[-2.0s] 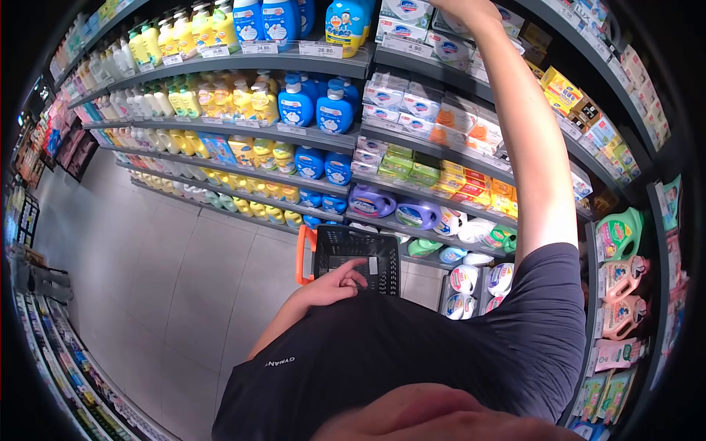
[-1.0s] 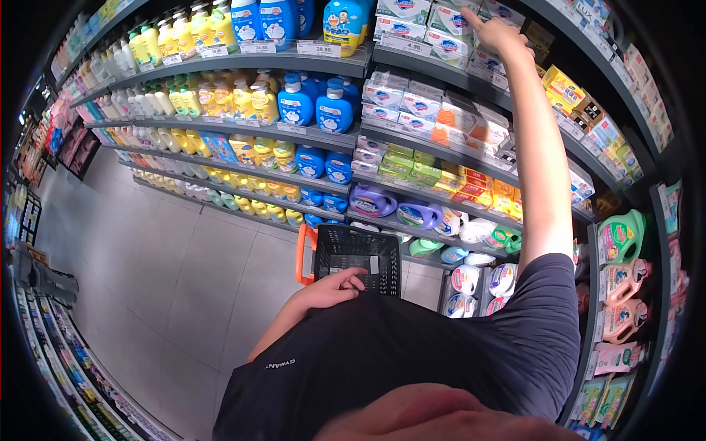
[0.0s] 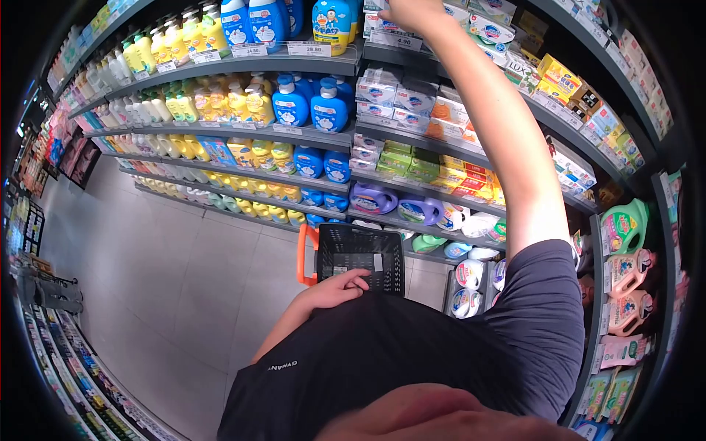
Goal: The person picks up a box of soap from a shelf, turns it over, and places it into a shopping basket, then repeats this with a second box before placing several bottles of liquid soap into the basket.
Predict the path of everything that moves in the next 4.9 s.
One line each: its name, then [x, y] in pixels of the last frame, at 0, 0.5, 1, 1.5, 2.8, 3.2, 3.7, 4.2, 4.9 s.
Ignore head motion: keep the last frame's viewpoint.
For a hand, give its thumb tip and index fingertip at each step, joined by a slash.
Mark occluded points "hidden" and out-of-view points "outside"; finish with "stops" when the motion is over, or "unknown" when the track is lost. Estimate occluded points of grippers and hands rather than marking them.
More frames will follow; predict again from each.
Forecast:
white and green LUX soap box: hidden hidden hidden hidden [336, 264] [336, 264] [338, 265] [353, 255] [427, 233]
black shopping basket with orange handle: [356, 256] [356, 256] [356, 256] [356, 256] [340, 251] [380, 258] stops
left hand: [359, 293]/[370, 275] [354, 295]/[366, 278] [354, 296]/[365, 281] [349, 289]/[355, 284] [345, 289]/[345, 286] [350, 287]/[355, 283] [348, 284]/[353, 279] [359, 281]/[362, 274] [402, 282]/[409, 236]
right hand: [386, 8]/outside outside/[399, 1] [387, 14]/outside [330, 284]/[320, 276] [345, 273]/[343, 272] [333, 274]/[336, 270] [337, 276]/[338, 271] [356, 272]/[355, 268] [418, 276]/[401, 254]

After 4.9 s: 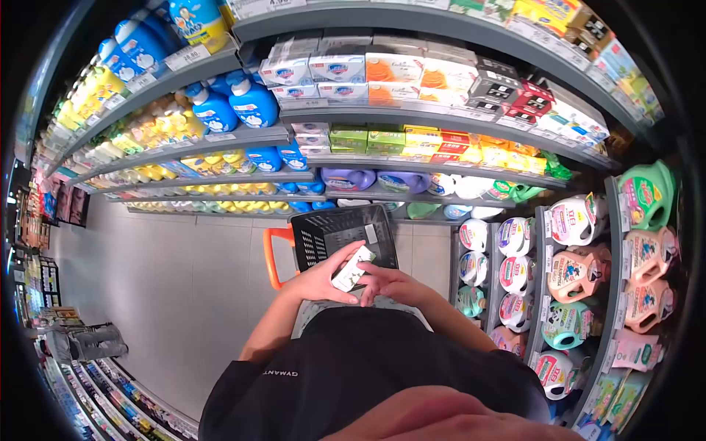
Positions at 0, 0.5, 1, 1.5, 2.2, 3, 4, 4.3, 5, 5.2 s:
white and green LUX soap box: [353, 269] [337, 274] [362, 277] [391, 306] outside outside outside outside hidden hidden
black shopping basket with orange handle: [342, 240] [342, 240] [342, 240] [342, 240] [342, 240] [342, 240] [342, 240] [334, 254] [325, 252] [321, 253]
left hand: [355, 306]/[363, 244] [329, 303]/[350, 237] [346, 290]/[376, 245] [379, 297]/[401, 285] [363, 290]/[380, 277] [360, 294]/[377, 278] [330, 287]/[338, 280] [301, 289]/[297, 279] [280, 290]/[281, 278] [277, 290]/[278, 276]
right hand: [379, 292]/[357, 265] [418, 314]/[383, 278] [430, 288]/[414, 262] [407, 315]/[396, 291] [570, 24]/outside outside [411, 217]/[406, 206] [417, 303]/[418, 300] [415, 334]/[416, 329] [407, 343]/[407, 343]

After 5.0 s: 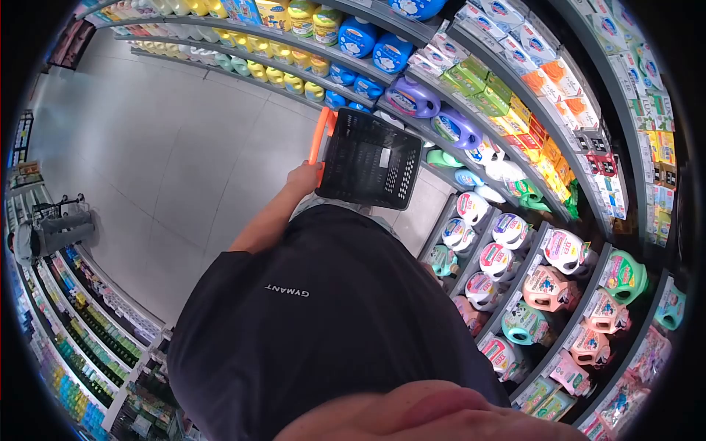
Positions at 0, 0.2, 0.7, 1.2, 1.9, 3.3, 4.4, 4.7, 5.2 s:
black shopping basket with orange handle: [370, 158] [365, 156] [361, 165] [356, 181] [297, 190] [239, 173] [235, 153] [236, 140] [225, 104]
left hand: [316, 178]/[320, 166] [313, 177]/[319, 162] [311, 181]/[315, 168] [307, 202]/[308, 192] [253, 218]/[257, 210] [187, 188]/[188, 180] [179, 153]/[183, 138] [183, 139]/[189, 123] [169, 100]/[172, 89]
right hand: [407, 270]/[409, 266] [405, 276]/[402, 276] [377, 282]/[375, 281] [346, 305]/[343, 304] [322, 311]/[325, 307] [281, 280]/[283, 282] [262, 210]/[267, 207] [246, 201]/[250, 198] [247, 196]/[250, 195]

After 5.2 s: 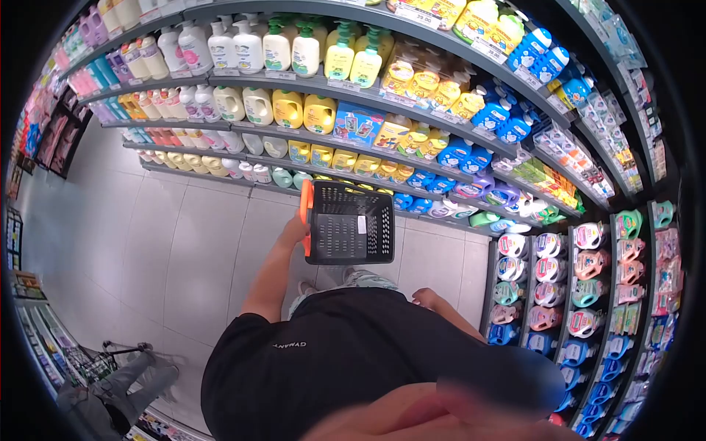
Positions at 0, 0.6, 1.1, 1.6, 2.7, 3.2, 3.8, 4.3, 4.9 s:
black shopping basket with orange handle: [350, 224] [352, 224] [355, 217] [358, 208] [353, 207] stops
left hand: [308, 226]/[301, 214] [305, 239]/[293, 226] [305, 229]/[294, 216] [312, 215]/[302, 203] [262, 266]/[265, 265] [271, 256]/[274, 252] [274, 257]/[273, 254] [280, 265]/[280, 263] [278, 274]/[278, 272]
right hand: [412, 298]/[409, 297] [403, 272]/[400, 274] [411, 267]/[410, 271] [398, 254]/[397, 257] [380, 264]/[379, 267] [384, 270]/[383, 274] [413, 178]/[410, 180] outside outside

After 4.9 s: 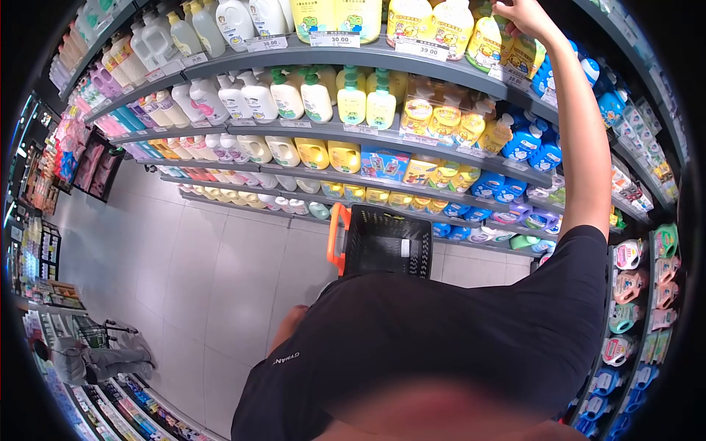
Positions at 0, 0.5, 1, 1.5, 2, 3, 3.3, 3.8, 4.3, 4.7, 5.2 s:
yellow-green liquid soap pump bottle: [485, 42] [492, 33] [496, 55] [394, 213] [359, 270] [388, 276] [383, 251] [373, 251] [366, 244] stops
left hand: [310, 313]/[310, 310] [308, 308]/[309, 306] [308, 303]/[309, 301] [360, 236]/[380, 237] [343, 251]/[364, 246] [372, 268]/[375, 266] [358, 279]/[360, 276] [324, 327]/[325, 326] [321, 340]/[323, 340] [330, 340]/[332, 342] [326, 336]/[329, 336]
right hand: [499, 7]/[502, 4] outside [512, 5]/[512, 4] [406, 193]/[398, 181] [394, 268]/[389, 234] [388, 259]/[377, 273] [384, 239]/[375, 248] [372, 242]/[370, 248] [366, 236]/[363, 240] [372, 232]/[366, 239] [407, 254]/[396, 265]

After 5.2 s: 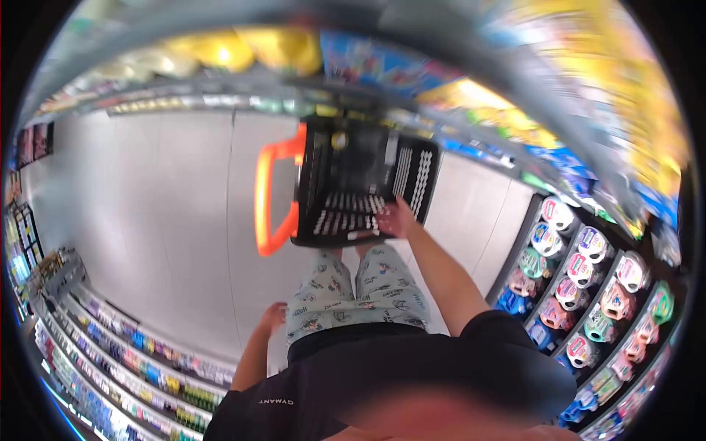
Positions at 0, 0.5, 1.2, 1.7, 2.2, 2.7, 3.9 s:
left hand: [284, 311]/[288, 306] [268, 297]/[272, 294] [258, 286]/[264, 288] [257, 286]/[266, 294] [250, 300]/[261, 303] [248, 302]/[258, 304] [259, 297]/[265, 299]
right hand: [397, 194]/[379, 205] [476, 217]/[451, 218] unknown

